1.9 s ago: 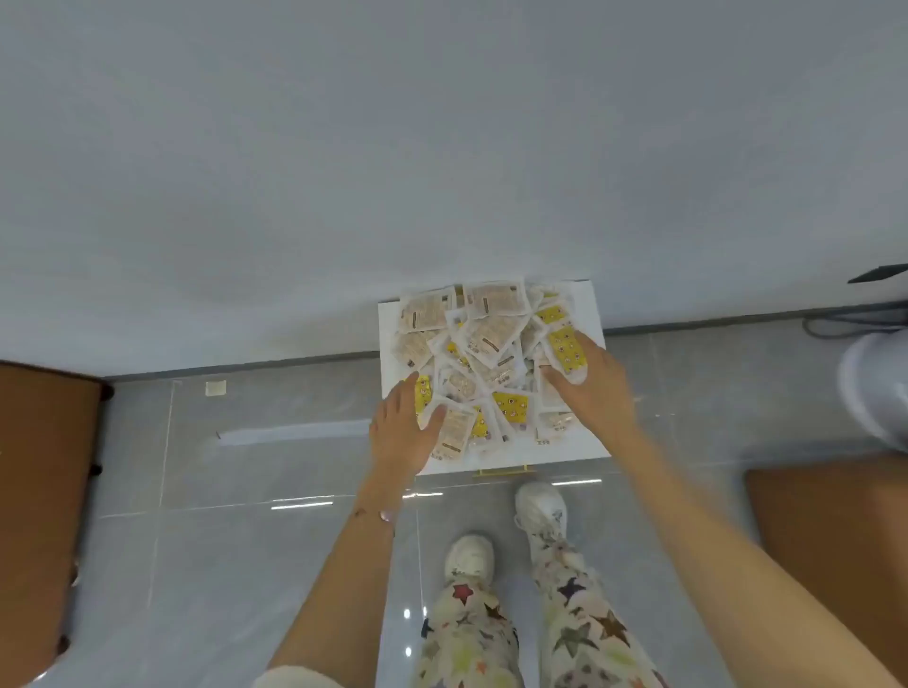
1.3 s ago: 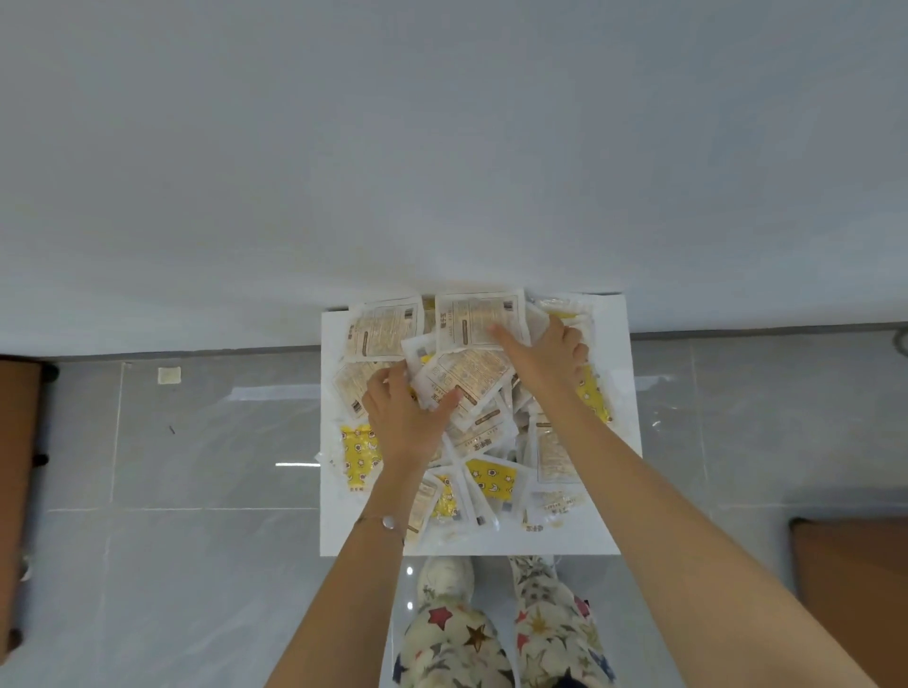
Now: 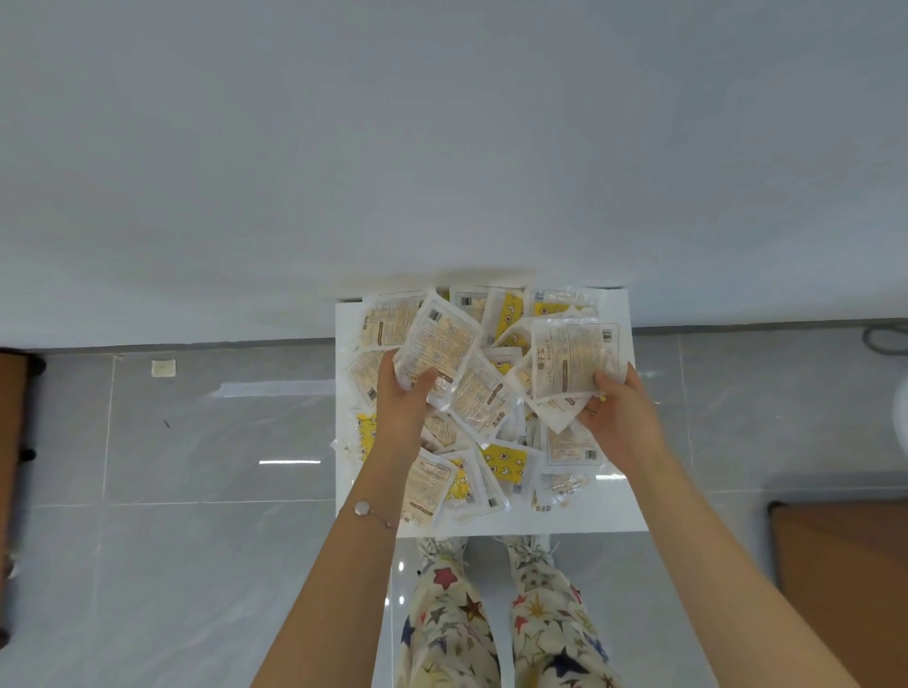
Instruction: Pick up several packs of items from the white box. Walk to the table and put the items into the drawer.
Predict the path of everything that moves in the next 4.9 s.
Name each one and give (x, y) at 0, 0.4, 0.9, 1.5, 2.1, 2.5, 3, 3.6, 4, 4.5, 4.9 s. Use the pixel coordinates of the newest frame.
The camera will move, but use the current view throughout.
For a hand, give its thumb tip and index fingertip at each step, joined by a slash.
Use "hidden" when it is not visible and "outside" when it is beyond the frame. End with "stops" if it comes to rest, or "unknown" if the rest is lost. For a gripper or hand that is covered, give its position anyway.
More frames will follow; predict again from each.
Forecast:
bunch of beige-backed packets: (445, 355) (395, 359) (210, 469) outside hidden hidden hidden outside outside outside outside
bunch of beige-backed packets: (570, 362) (546, 367) (469, 394) outside outside outside hidden outside outside outside outside
left hand: (433, 372)/(412, 346) (383, 374)/(361, 359) (215, 489)/(179, 474) outside unknown
right hand: (590, 376)/(591, 353) (567, 378)/(562, 346) (506, 391)/(500, 351) outside unknown

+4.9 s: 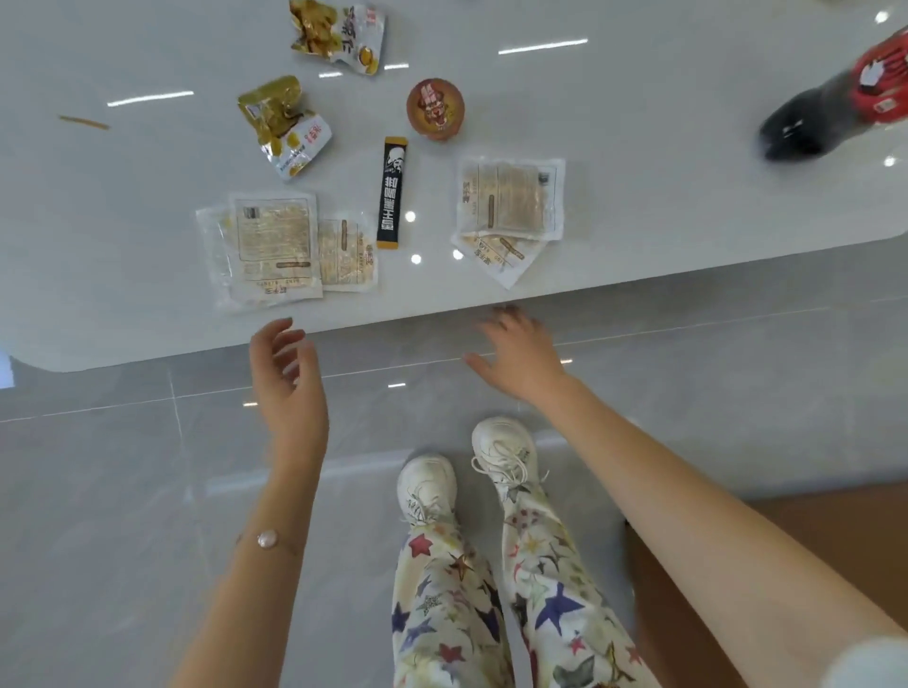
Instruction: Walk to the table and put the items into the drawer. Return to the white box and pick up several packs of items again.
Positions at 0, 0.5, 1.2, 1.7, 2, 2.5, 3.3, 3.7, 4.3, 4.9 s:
bunch of beige-backed packets: (284, 251) (284, 251) (284, 251) (290, 238) (314, 260) (343, 301) (370, 354) (368, 350) (368, 350) hidden
bunch of beige-backed packets: (508, 209) (508, 209) (508, 209) (498, 208) (477, 251) (473, 282) (452, 341) (444, 351) (444, 351) hidden
white drawer with wood-grain bottom: hidden (465, 308) (505, 376) (503, 368) (503, 368) (503, 368) (503, 368) (503, 368) (503, 368) hidden
left hand: (304, 345)/(292, 322) (321, 368)/(311, 344) (300, 336)/(279, 298) (295, 251)/(256, 212) (322, 269)/(255, 214) (352, 310)/(289, 268) (364, 364)/(321, 335) (342, 386)/(315, 333) unknown
right hand: (467, 352)/(479, 323) (438, 350)/(460, 304) (438, 445)/(448, 448) (493, 214)/(528, 163) (471, 260)/(516, 178) (465, 291)/(520, 257) (445, 354)/(472, 317) (442, 388)/(444, 322) unknown

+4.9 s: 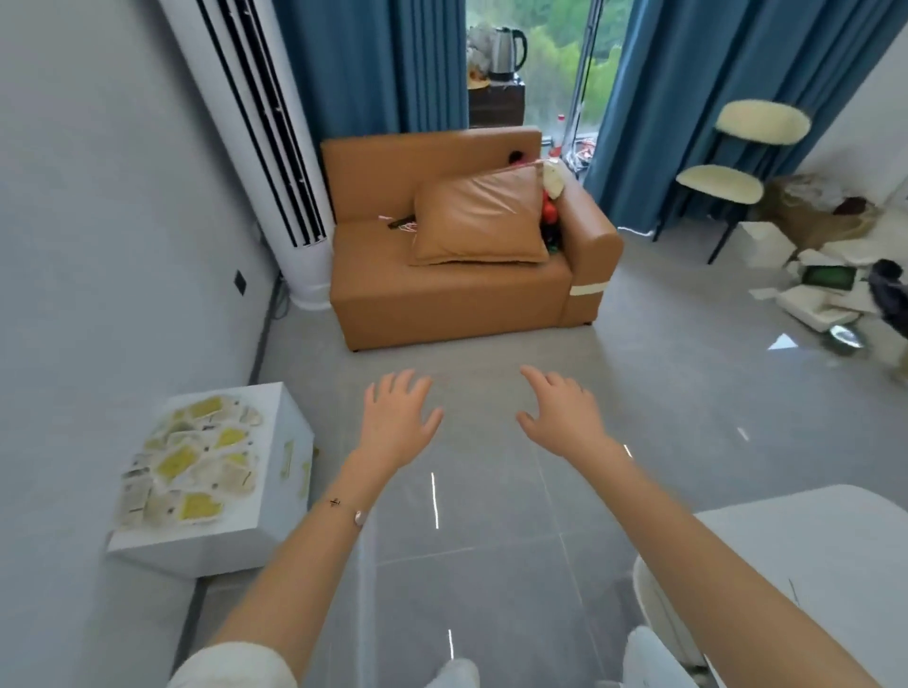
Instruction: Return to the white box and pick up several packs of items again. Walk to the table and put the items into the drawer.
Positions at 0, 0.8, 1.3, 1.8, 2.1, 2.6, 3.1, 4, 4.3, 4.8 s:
bunch of yellow packets: (177, 462) (177, 462) (177, 462) (177, 462) (182, 465) (176, 472) (154, 488) (131, 440) (80, 442) (228, 664)
bunch of yellow and beige packets: (207, 409) (207, 409) (207, 409) (207, 409) (206, 410) (206, 408) (210, 404) (153, 366) (75, 367) (127, 618)
left hand: (438, 405)/(427, 377) (248, 343)/(217, 339) (159, 382)/(129, 391) (183, 446)/(159, 467) (194, 456)/(154, 487) (176, 466)/(158, 478) (156, 475)/(142, 485) (122, 412)/(105, 432) (73, 397)/(43, 430) (220, 590)/(221, 636)
right hand: (518, 409)/(525, 365) (319, 301)/(299, 277) (216, 330)/(196, 319) (203, 393)/(202, 382) (212, 414)/(203, 401) (209, 408)/(206, 402) (207, 405)/(204, 398) (143, 357)/(131, 354) (65, 350)/(41, 348) (120, 586)/(71, 621)

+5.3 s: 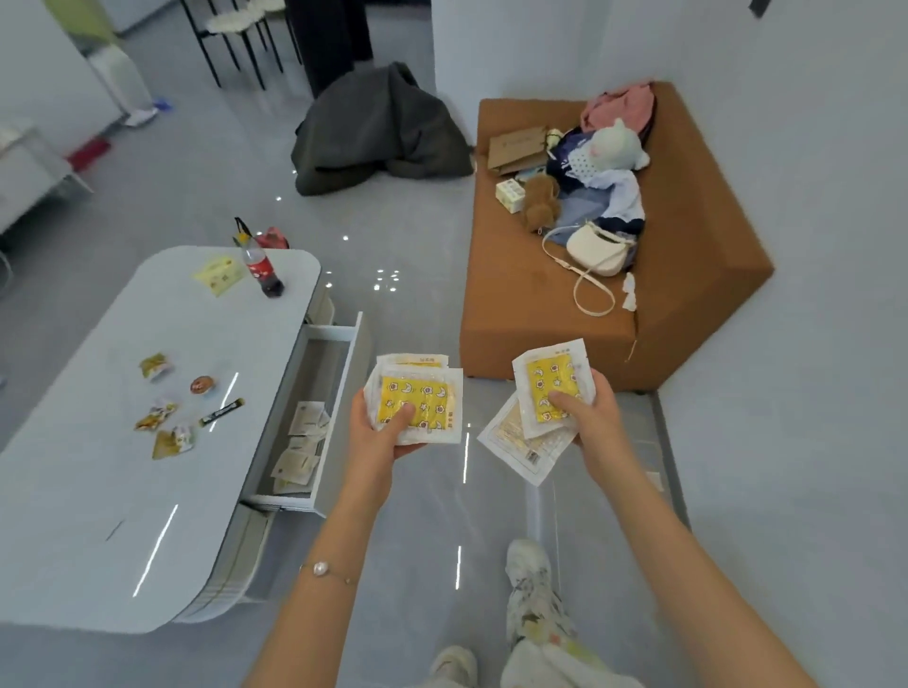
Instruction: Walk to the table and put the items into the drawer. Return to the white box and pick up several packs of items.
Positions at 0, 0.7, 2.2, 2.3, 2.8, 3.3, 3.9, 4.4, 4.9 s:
bunch of yellow packets: (416, 400) (335, 403) (306, 442) (305, 444) (305, 444) (305, 444) hidden hidden hidden
bunch of yellow and beige packets: (546, 399) (407, 332) (313, 382) (316, 382) (316, 382) hidden hidden hidden hidden
left hand: (413, 408)/(389, 384) (330, 380)/(301, 385) (285, 416)/(273, 431) (272, 399)/(258, 410) (156, 343)/(116, 356) (130, 560)/(47, 630) outside outside outside
right hand: (548, 397)/(562, 372) (401, 318)/(394, 304) (305, 366)/(300, 362) (289, 354)/(285, 351) (174, 310)/(140, 311) (82, 517)/(21, 558) outside outside outside

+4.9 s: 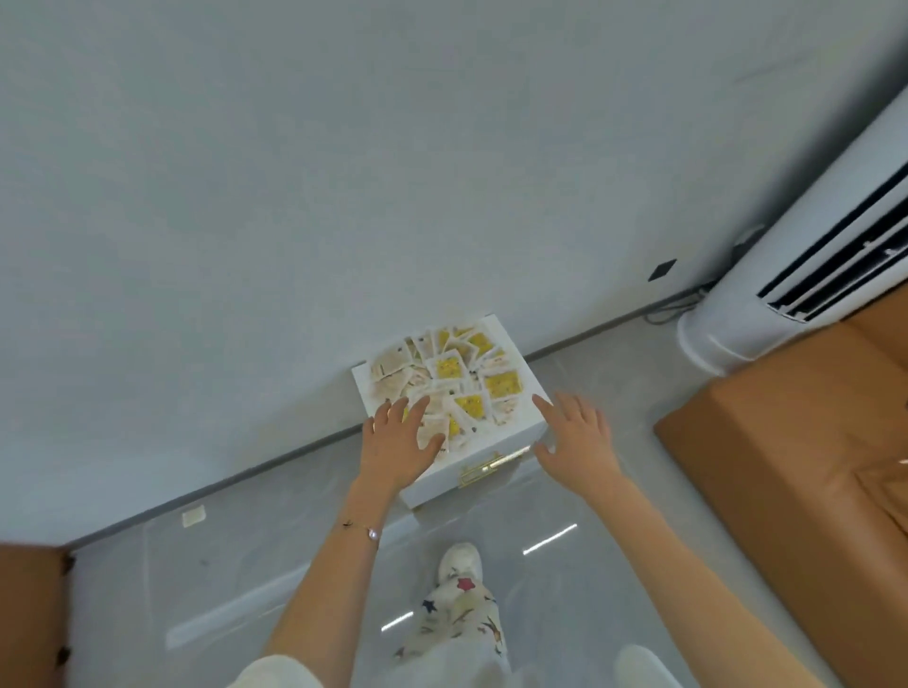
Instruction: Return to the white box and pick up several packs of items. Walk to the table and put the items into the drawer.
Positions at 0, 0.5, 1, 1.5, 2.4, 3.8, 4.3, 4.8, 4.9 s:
fanned bunch of beige and yellow packets: (433, 430) (433, 430) (433, 430) (416, 432) (409, 433) (282, 493) outside outside outside
stack of yellow and beige packets: (502, 384) (502, 384) (502, 384) (500, 383) (497, 376) (347, 373) outside outside outside
left hand: (441, 431)/(424, 395) (423, 386)/(405, 370) (432, 419)/(403, 406) (424, 439)/(381, 425) (401, 437)/(396, 435) (274, 507)/(250, 516) outside outside outside
right hand: (535, 436)/(539, 390) (499, 372)/(500, 343) (460, 382)/(473, 370) (494, 395)/(514, 367) (493, 381)/(514, 366) (349, 377)/(343, 361) outside outside outside

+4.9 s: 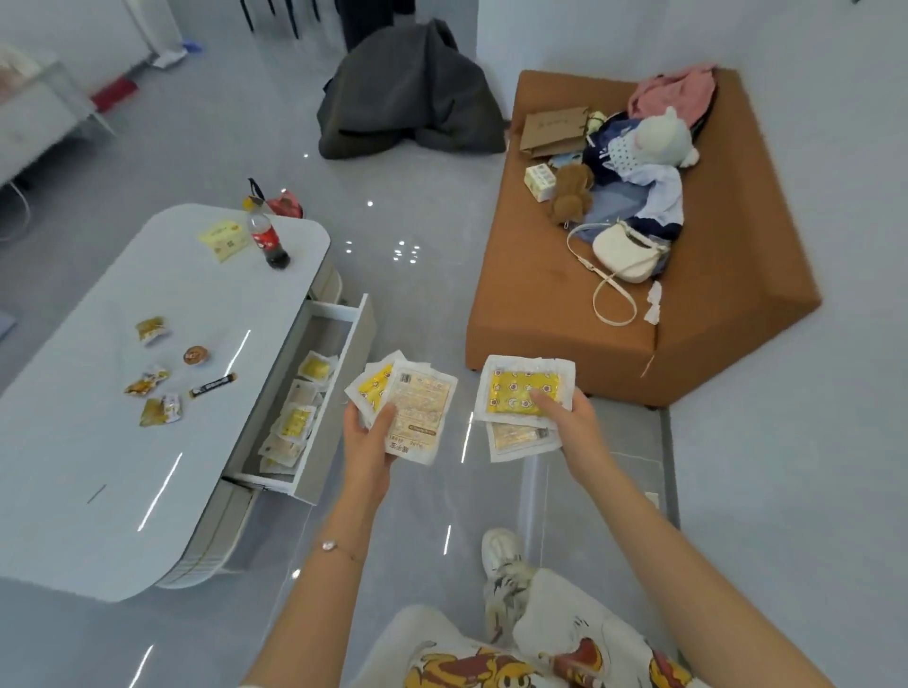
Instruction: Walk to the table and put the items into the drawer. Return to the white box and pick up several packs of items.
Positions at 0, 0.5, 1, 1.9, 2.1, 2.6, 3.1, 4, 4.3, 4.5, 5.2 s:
fanned bunch of beige and yellow packets: (407, 406) (355, 377) (282, 348) (302, 410) (301, 410) (295, 403) (295, 403) hidden hidden hidden hidden
stack of yellow and beige packets: (524, 400) (441, 334) (340, 298) (316, 373) (317, 378) (312, 368) (312, 368) hidden hidden hidden hidden
left hand: (394, 406)/(375, 387) (339, 380)/(312, 377) (270, 351)/(253, 358) (297, 415)/(289, 426) (294, 415)/(286, 427) (237, 361)/(215, 370) (154, 337)/(111, 361) outside outside outside outside
right hand: (529, 392)/(534, 382) (445, 327)/(443, 312) (342, 295)/(342, 278) (317, 371)/(317, 365) (316, 375)/(317, 367) (273, 317)/(247, 310) (188, 301)/(143, 301) (97, 669)/outside outside outside outside

